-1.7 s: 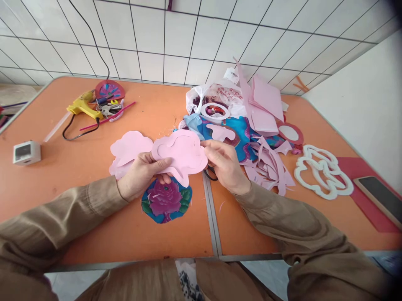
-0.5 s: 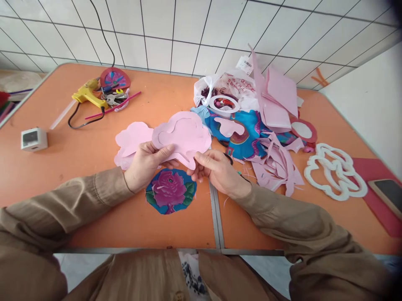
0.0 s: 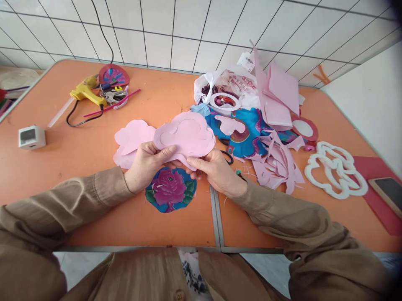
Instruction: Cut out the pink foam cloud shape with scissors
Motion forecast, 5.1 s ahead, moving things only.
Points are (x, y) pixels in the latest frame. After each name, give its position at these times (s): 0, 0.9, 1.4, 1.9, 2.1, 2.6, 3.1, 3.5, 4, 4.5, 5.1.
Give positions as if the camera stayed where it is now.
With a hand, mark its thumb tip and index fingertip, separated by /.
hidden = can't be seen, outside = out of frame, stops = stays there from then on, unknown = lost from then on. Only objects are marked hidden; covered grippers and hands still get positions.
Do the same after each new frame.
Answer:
left hand: (182, 147)/(182, 154) (182, 148)/(182, 155) (167, 133)/(180, 152) (189, 158)/(184, 165) (191, 161)/(185, 167) (190, 162)/(185, 167) (189, 162)/(184, 168) (173, 140)/(184, 164) (187, 156)/(184, 166) stops
right hand: (185, 158)/(184, 162) (186, 157)/(184, 163) (188, 156)/(190, 165) (188, 158)/(190, 166) (186, 160)/(191, 168) (187, 160)/(191, 168) (187, 160)/(188, 166) (188, 159)/(190, 167) (187, 161)/(188, 167) (186, 160)/(186, 165) (198, 148)/(193, 173)

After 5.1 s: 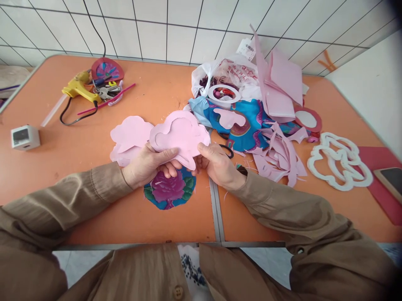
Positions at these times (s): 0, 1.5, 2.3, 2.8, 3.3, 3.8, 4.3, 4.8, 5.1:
layered pink cloud cutout: (180, 137) (181, 138) (181, 141) (182, 143) (182, 141) (180, 140) (186, 149) (191, 165) (191, 161)
left hand: (184, 150)/(180, 161) (184, 151)/(180, 164) (184, 153)/(180, 169) (183, 155)/(179, 171) (185, 154)/(180, 169) (185, 153)/(179, 169) (188, 159)/(181, 175) (191, 174)/(177, 186) (196, 174)/(181, 182)
right hand: (195, 143)/(191, 169) (187, 151)/(191, 163) (195, 140)/(203, 147) (195, 139)/(216, 151) (199, 139)/(196, 126) (202, 137)/(197, 127) (200, 137)/(197, 124) (194, 144)/(206, 157) (194, 140)/(208, 154)

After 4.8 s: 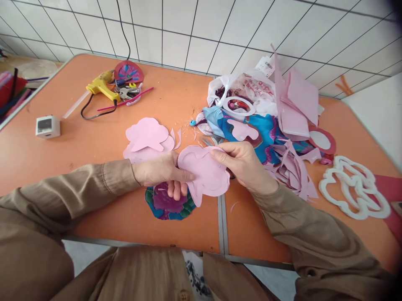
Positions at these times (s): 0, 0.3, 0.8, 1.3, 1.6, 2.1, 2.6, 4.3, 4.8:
layered pink cloud cutout: (203, 171) (204, 167) (201, 171) (207, 159) (212, 153) (212, 155) (212, 154) (207, 163) (206, 162)
left hand: (204, 180)/(188, 191) (212, 181)/(193, 188) (201, 152)/(192, 170) (200, 148)/(184, 169) (195, 165)/(190, 146) (191, 161)/(191, 152) (191, 162)/(192, 152) (204, 165)/(187, 175) (195, 164)/(188, 174)
right hand: (208, 151)/(218, 166) (209, 148)/(221, 163) (208, 151)/(222, 166) (216, 140)/(225, 157) (221, 135)/(233, 151) (219, 135)/(225, 150) (219, 135)/(225, 147) (212, 143)/(220, 158) (215, 142)/(216, 156)

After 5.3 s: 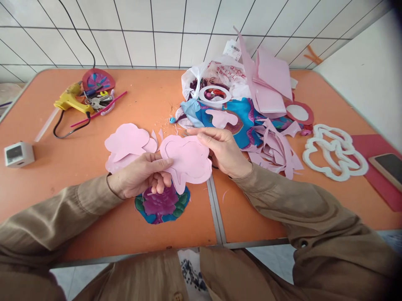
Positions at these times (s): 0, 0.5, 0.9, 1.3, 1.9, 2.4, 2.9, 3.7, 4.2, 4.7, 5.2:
layered pink cloud cutout: (185, 160) (185, 159) (184, 159) (185, 158) (182, 153) (180, 149) (178, 153) (177, 148) (169, 140) stops
left hand: (178, 162)/(169, 176) (174, 161)/(168, 172) (175, 159)/(169, 177) (172, 160)/(169, 177) (173, 155)/(169, 175) (175, 153)/(169, 175) (180, 163)/(177, 175) (178, 160)/(173, 173) (174, 153)/(174, 163) stops
right hand: (194, 133)/(187, 133) (196, 134)/(186, 133) (194, 135)/(186, 133) (188, 145)/(184, 134) (187, 148)/(189, 152) (186, 149)/(204, 157) (184, 152)/(207, 159) (189, 142)/(202, 156) (184, 144)/(188, 157) (181, 150)/(187, 157) (180, 152)/(187, 158)

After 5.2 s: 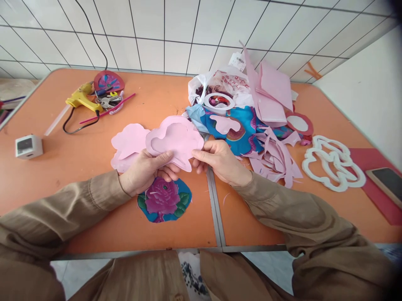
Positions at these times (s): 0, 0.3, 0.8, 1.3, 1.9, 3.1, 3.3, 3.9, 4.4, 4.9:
right hand: (186, 152)/(191, 159) (185, 153)/(193, 159) (188, 152)/(194, 159) (190, 147)/(194, 158) (195, 142)/(196, 160) (180, 166)/(189, 175) (181, 166)/(190, 175) (181, 168)/(190, 175) (180, 168)/(193, 175) (180, 168)/(195, 175)

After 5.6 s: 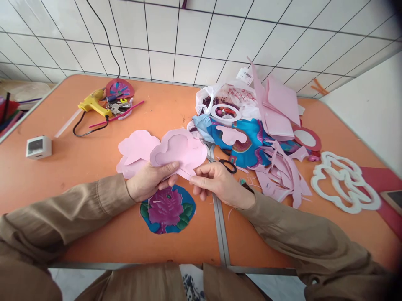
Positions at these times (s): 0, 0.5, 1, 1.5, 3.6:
layered pink cloud cutout: (179, 153) (181, 155) (182, 157) (183, 155) (177, 177)
left hand: (185, 161)/(176, 175) (186, 163)/(183, 175) (186, 165)/(181, 178) (185, 166)/(179, 183) (181, 161)/(172, 163)
right hand: (186, 178)/(195, 189) (198, 161)/(195, 173) (192, 164)/(197, 175) (191, 166)/(200, 176) (188, 182)/(202, 190)

